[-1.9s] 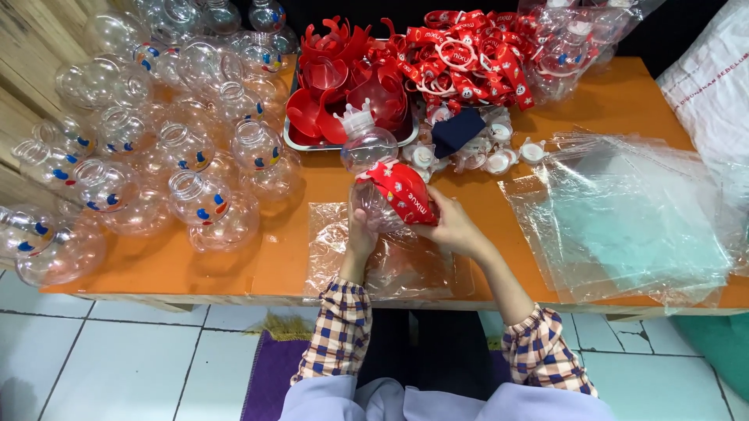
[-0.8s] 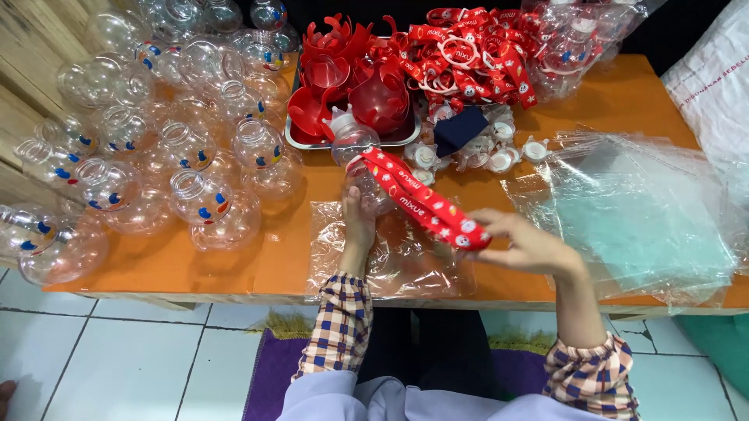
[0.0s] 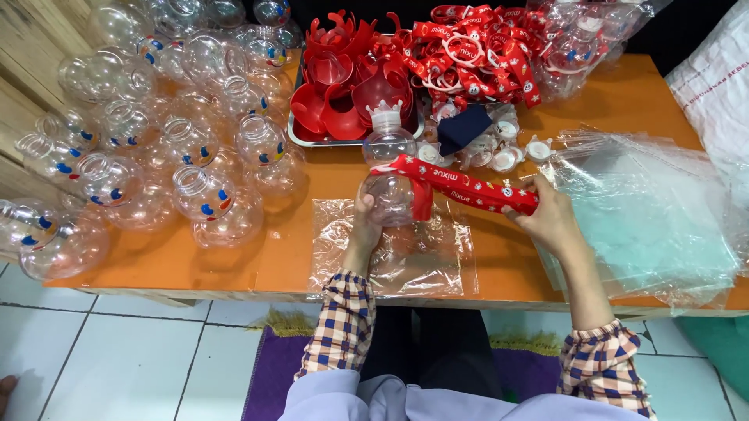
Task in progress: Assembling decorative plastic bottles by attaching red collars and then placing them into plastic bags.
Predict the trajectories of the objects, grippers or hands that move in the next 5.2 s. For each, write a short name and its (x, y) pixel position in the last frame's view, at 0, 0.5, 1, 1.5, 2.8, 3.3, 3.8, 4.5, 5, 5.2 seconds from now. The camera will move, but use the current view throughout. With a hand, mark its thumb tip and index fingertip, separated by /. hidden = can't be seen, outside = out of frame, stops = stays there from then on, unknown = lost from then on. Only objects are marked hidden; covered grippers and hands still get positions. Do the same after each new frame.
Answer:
clear snowman bottle with red cape and lanyard: (390, 173) (407, 179) (421, 189) (420, 194) (427, 200) stops
left hand: (372, 196)/(379, 173) (391, 207)/(386, 179) (415, 221)/(398, 188) (400, 226)/(397, 178) (434, 235)/(401, 195) stops
right hand: (506, 215)/(521, 191) (526, 208)/(517, 196) (538, 194)/(533, 192) (530, 172)/(528, 157) (481, 219)/(487, 237) (499, 203)/(492, 223) (481, 199)/(491, 230) (467, 193)/(478, 210) (460, 163)/(453, 181) (468, 159)/(463, 157)

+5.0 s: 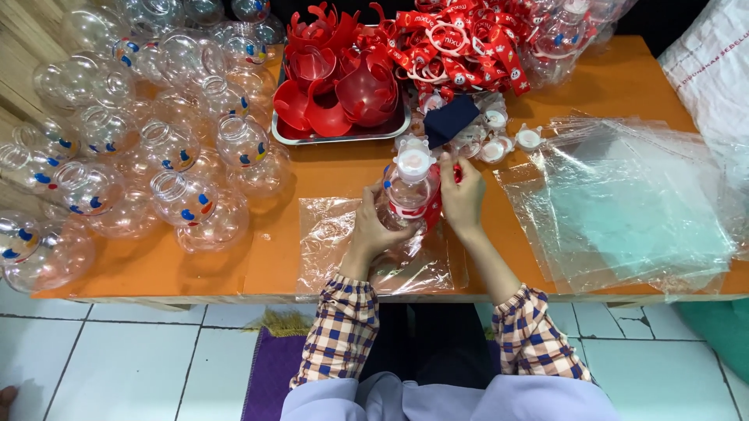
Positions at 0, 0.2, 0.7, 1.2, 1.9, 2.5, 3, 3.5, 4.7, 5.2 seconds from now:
clear snowman bottle with red cape and lanyard: (410, 193) (410, 195) (404, 195) (428, 196) (469, 204) (467, 206) (467, 208) (467, 210) (465, 217) (465, 217)
clear plastic bag: (382, 255) (382, 255) (382, 255) (382, 255) (382, 255) (356, 236) (354, 238) (355, 237) (366, 235) (369, 238)
left hand: (424, 230)/(387, 189) (422, 226)/(384, 188) (423, 225)/(388, 192) (399, 221)/(377, 188) (411, 230)/(399, 211) (403, 248)/(397, 222) (409, 234)/(410, 228) (405, 226)/(406, 219) (426, 240)/(422, 202) (434, 249)/(419, 182)
right hand: (445, 156)/(439, 174) (453, 151)/(447, 149) (405, 196)/(413, 136) (442, 178)/(452, 156) (522, 191)/(517, 193) (521, 189)/(510, 190) (519, 189)/(509, 190) (523, 190)/(508, 188) (518, 200)/(505, 192) (515, 202)/(506, 193)

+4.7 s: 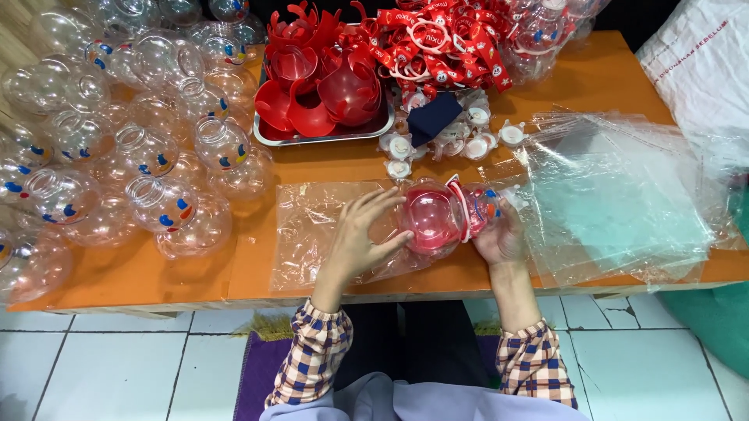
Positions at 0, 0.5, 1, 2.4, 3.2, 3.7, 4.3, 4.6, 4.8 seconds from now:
clear snowman bottle with red cape and lanyard: (451, 214) (450, 214) (447, 217) (447, 219) (443, 224) (440, 220) (434, 218) (431, 207) (428, 203)
clear plastic bag: (349, 235) (351, 238) (351, 239) (348, 243) (344, 240) (344, 228) (325, 208) (332, 174) (333, 167)
left hand: (411, 238)/(406, 200) (419, 247)/(402, 180) (421, 252)/(411, 184) (420, 251)/(407, 191) (442, 262)/(436, 197) (421, 267)/(424, 192) (401, 257)/(419, 189) (421, 257)/(424, 223) (410, 249)/(395, 251)
right hand: (502, 196)/(490, 188) (500, 198)/(491, 188) (493, 203)/(488, 190) (495, 206)/(488, 191) (483, 212)/(479, 195) (529, 196)/(488, 185) (489, 199)/(474, 196) (475, 196)/(475, 200) (475, 191)/(474, 199)

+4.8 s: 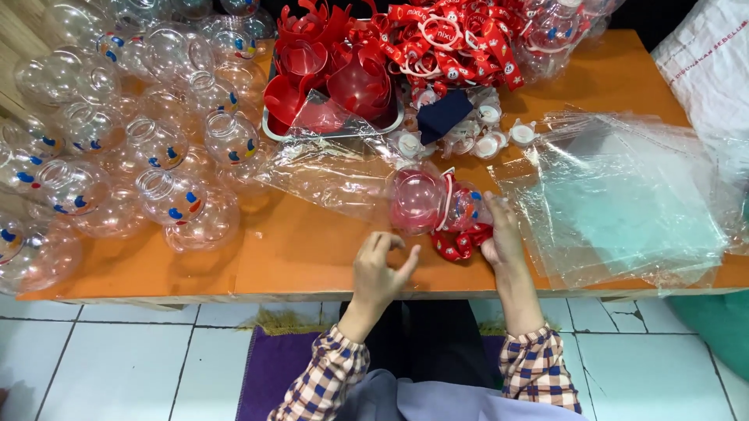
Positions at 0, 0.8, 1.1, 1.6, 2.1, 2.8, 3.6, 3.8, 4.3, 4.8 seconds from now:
clear snowman bottle with red cape and lanyard: (438, 202) (440, 196) (435, 197) (437, 194) (438, 193) (445, 203) (438, 211) (438, 210) (435, 219) (438, 202)
clear plastic bag: (344, 164) (353, 157) (350, 163) (350, 155) (352, 149) (347, 154) (336, 197) (336, 196) (332, 200) (349, 162)
left hand: (419, 248)/(404, 250) (410, 234)/(408, 231) (412, 242)/(408, 241) (416, 226)/(414, 221) (417, 221)/(413, 223) (442, 192)/(440, 172) (426, 184)/(421, 177) (424, 180)/(420, 177) (428, 188)/(431, 183) (404, 221)/(381, 213)
right hand: (486, 191)/(485, 199) (492, 187)/(486, 199) (485, 187)/(484, 200) (486, 187)/(480, 197) (487, 188)/(484, 197) (478, 201)/(483, 199) (473, 203)/(482, 199) (472, 204)/(481, 197) (469, 214)/(464, 193) (485, 201)/(482, 193)

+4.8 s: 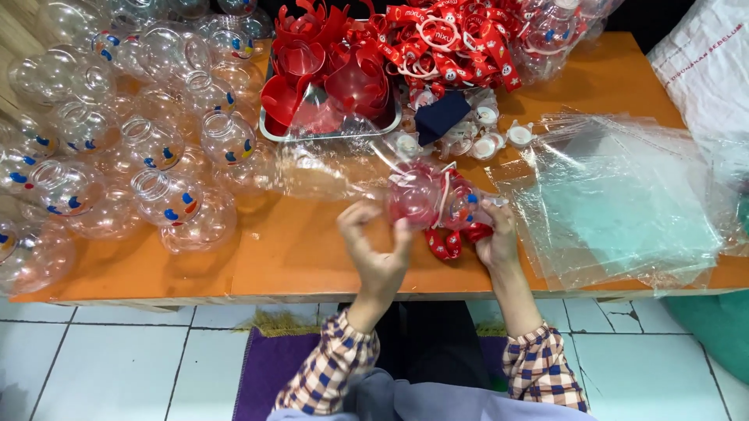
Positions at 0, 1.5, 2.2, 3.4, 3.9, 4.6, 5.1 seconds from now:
clear snowman bottle with red cape and lanyard: (435, 201) (431, 198) (436, 209) (437, 221) (436, 223) (432, 225) (438, 214)
clear plastic bag: (346, 161) (355, 183) (353, 202) (349, 197) (348, 200) (345, 204) (351, 192)
left hand: (402, 220)/(378, 212) (427, 250)/(415, 242) (427, 179)/(427, 167) (446, 184)/(450, 179) (449, 188)/(449, 185) (445, 193)/(446, 191) (439, 200)/(439, 192)
right hand: (483, 201)/(480, 192) (480, 199)/(477, 195) (468, 209)/(470, 198) (465, 221)/(464, 198) (463, 219)/(460, 200) (462, 222)/(456, 199) (470, 212)/(468, 199)

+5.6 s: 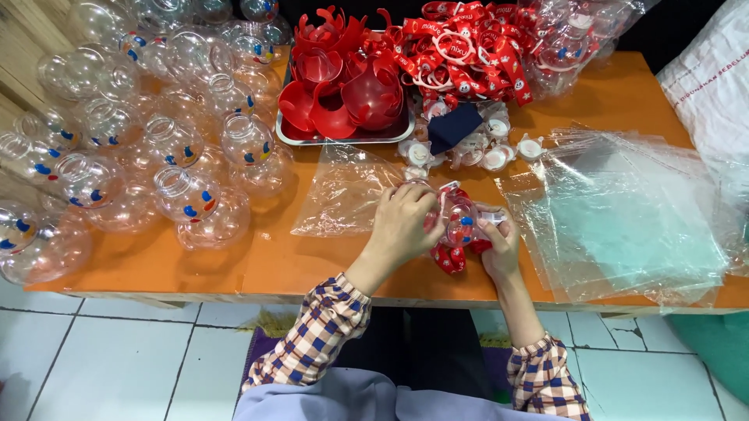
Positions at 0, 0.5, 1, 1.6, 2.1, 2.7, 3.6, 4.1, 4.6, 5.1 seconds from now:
clear snowman bottle with red cape and lanyard: (447, 218) (449, 218) (449, 222) (443, 233) (439, 232) (437, 218) (423, 209) (423, 207) (422, 203) (417, 206)
clear plastic bag: (362, 199) (362, 200) (363, 205) (365, 202) (366, 198) (376, 192) (371, 186) (381, 194) (384, 189) (375, 193)
left hand: (440, 218)/(433, 213) (441, 214)/(441, 210) (451, 222)/(456, 213) (465, 203)/(455, 209) (469, 205)/(472, 189) (390, 235)/(369, 233) (417, 222)/(400, 196) (437, 226)/(420, 203) (417, 238)/(405, 234) (471, 206)/(474, 204)
right hand: (478, 219)/(477, 207) (479, 220)/(478, 208) (476, 223)/(475, 210) (476, 230)/(475, 214) (469, 231)/(470, 208) (476, 219)/(477, 209) (466, 228)/(465, 210) (462, 227)/(463, 200) (461, 227)/(464, 202) (455, 232)/(460, 207)

